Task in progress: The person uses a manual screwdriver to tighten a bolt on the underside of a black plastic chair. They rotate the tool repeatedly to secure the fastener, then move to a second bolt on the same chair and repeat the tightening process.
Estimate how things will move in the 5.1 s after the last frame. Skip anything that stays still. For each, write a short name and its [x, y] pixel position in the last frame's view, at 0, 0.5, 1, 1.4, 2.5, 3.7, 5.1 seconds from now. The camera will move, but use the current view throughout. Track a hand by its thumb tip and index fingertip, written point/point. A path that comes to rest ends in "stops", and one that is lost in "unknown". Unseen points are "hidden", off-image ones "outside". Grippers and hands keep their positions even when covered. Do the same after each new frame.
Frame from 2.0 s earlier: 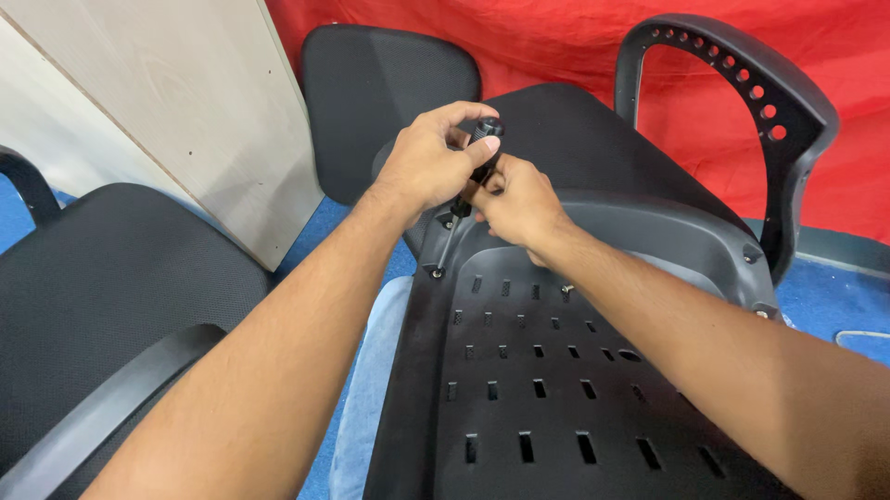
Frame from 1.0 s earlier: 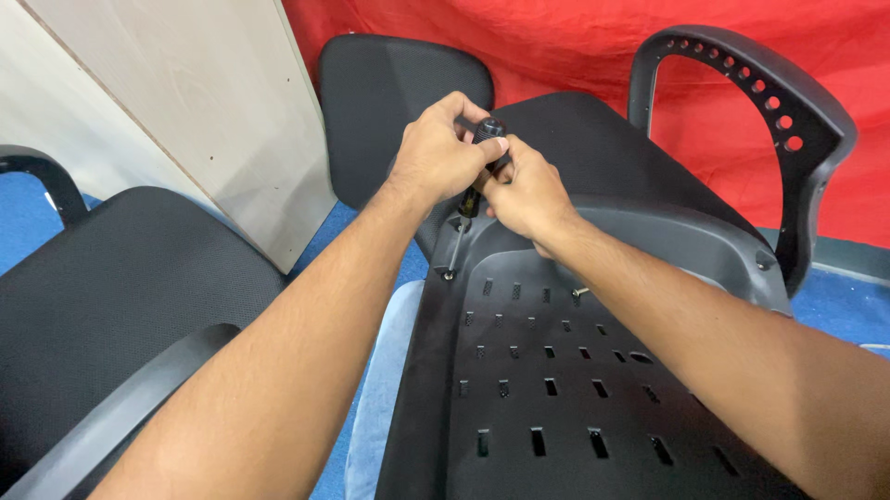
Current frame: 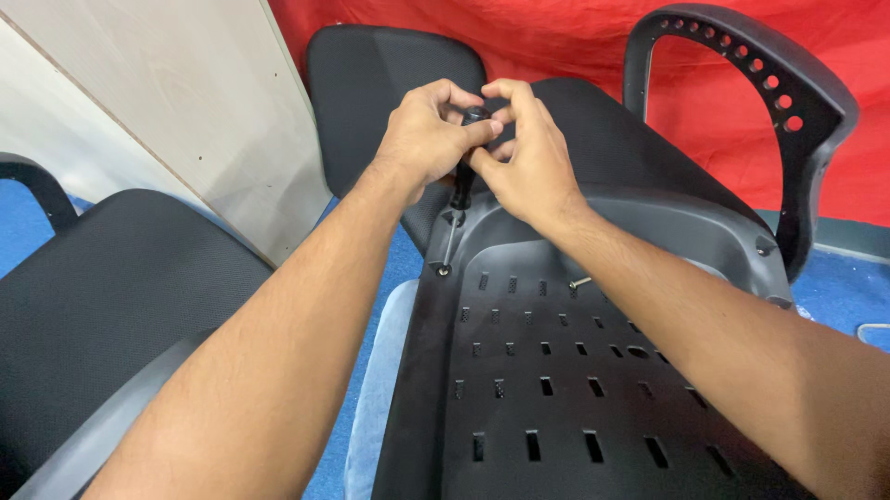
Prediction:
black-handled screwdriver: [462, 187] [464, 185] [471, 181] [475, 172] [478, 174] [467, 179] [468, 181]
left hand: [496, 130]/[476, 114] [502, 122]/[485, 122] [482, 169]/[484, 171] [492, 177]/[487, 162] [478, 175]/[485, 171] [486, 150]/[482, 158] [490, 164]/[472, 148]
right hand: [471, 156]/[490, 93] [475, 150]/[487, 111] [487, 144]/[486, 99] [484, 116]/[493, 110] [490, 115]/[489, 94] [476, 112]/[471, 94] [473, 117]/[482, 97]

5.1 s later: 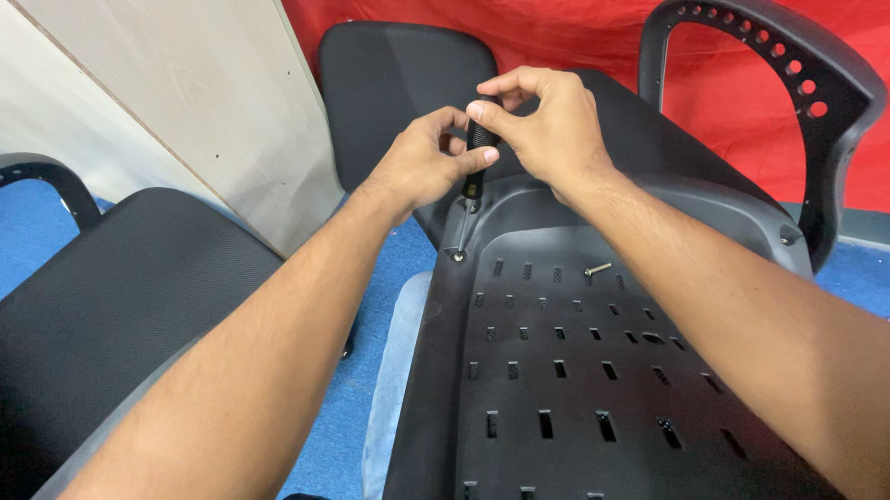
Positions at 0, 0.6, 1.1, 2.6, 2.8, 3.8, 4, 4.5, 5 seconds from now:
left hand: [496, 158]/[477, 142] [491, 135]/[487, 111] [496, 145]/[485, 137] [497, 145]/[484, 120] [493, 141]/[487, 139] [498, 154]/[490, 146] [500, 156]/[472, 162] [500, 153]/[478, 158] [494, 160]/[478, 157]
right hand: [477, 110]/[487, 90] [479, 109]/[477, 87] [473, 104]/[474, 91] [468, 114]/[474, 96] [474, 113]/[475, 95] [474, 115]/[473, 103] [482, 114]/[476, 102] [476, 109]/[482, 90] [472, 105]/[475, 84]

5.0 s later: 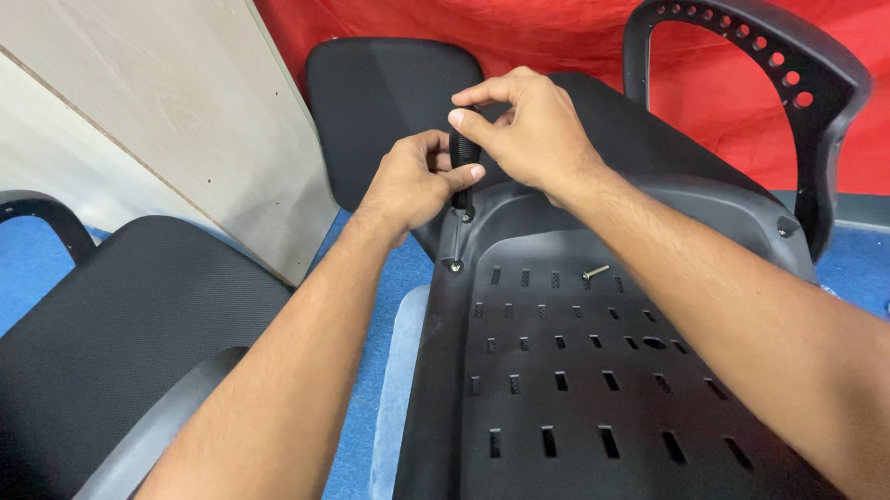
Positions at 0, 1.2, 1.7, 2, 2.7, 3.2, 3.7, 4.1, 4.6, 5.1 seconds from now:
left hand: [482, 173]/[466, 171] [487, 181]/[460, 168] [479, 175]/[462, 161] [489, 178]/[460, 162] [483, 180]/[464, 165] [487, 187]/[463, 187] stops

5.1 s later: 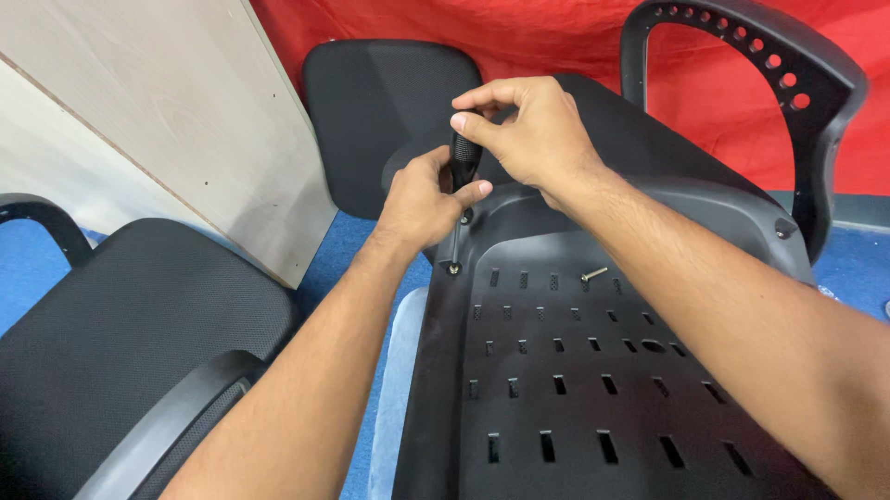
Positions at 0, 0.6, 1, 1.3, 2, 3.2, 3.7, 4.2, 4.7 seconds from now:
left hand: [486, 192]/[457, 189] [488, 200]/[453, 198] [481, 191]/[469, 179] [480, 192]/[454, 196] [479, 193]/[469, 195] [482, 188]/[459, 199] [477, 192]/[470, 192] [480, 198]/[456, 201] [479, 186]/[471, 157]

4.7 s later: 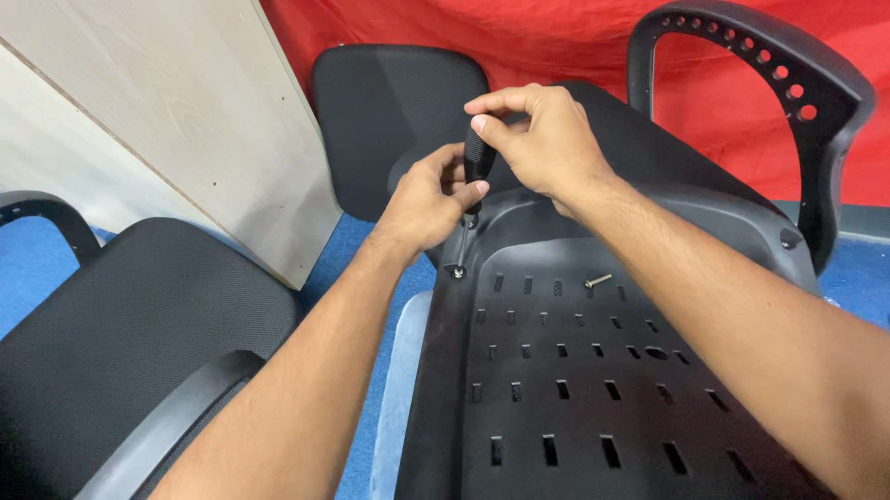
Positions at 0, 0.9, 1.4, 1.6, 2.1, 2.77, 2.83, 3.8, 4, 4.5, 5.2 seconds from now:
left hand: [487, 186]/[479, 158] [489, 191]/[469, 189] [486, 190]/[458, 190] [492, 195]/[457, 195] [484, 192]/[468, 192] [492, 190]/[459, 189] [490, 186]/[463, 188] [491, 185]/[471, 188] [487, 184]/[480, 182] [493, 195]/[452, 186] [486, 192]/[460, 192]
right hand: [478, 125]/[471, 110] [472, 121]/[470, 108] [475, 124]/[463, 102] [469, 118]/[469, 112] [472, 115]/[474, 104] [468, 125]/[466, 107] [471, 125]/[467, 105] [466, 121]/[461, 107] [474, 122]/[477, 97] [461, 119]/[469, 104] [482, 124]/[469, 106]

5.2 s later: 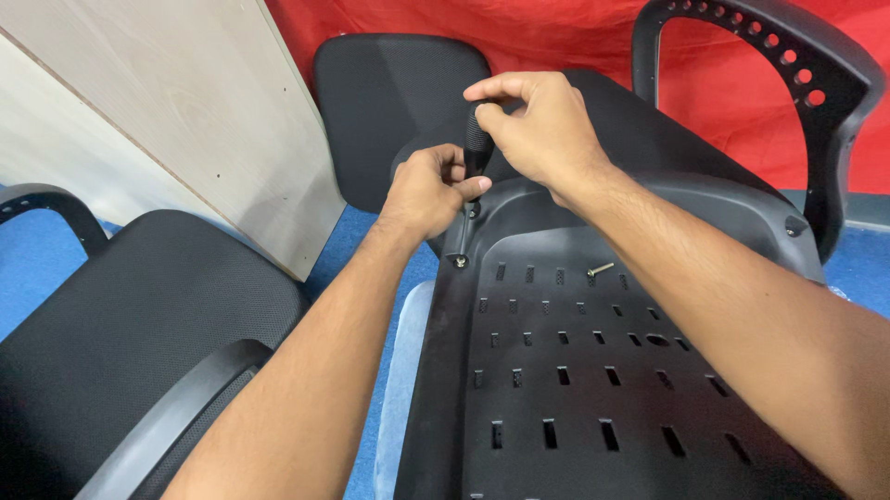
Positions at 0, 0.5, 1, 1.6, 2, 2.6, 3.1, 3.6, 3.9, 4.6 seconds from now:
left hand: [489, 185]/[463, 185] [499, 192]/[459, 186] [484, 185]/[463, 191] [491, 189]/[457, 183] [497, 191]/[455, 181] [490, 186]/[457, 185] [499, 188]/[455, 179] [485, 180]/[475, 170] [491, 189]/[459, 186] [487, 186]/[473, 187]
right hand: [486, 116]/[473, 98] [469, 120]/[477, 112] [471, 121]/[469, 101] [468, 121]/[467, 101] [465, 123]/[469, 95] [478, 116]/[469, 94] [464, 113]/[466, 104] [476, 111]/[470, 93] [464, 121]/[472, 108] [473, 117]/[467, 97]

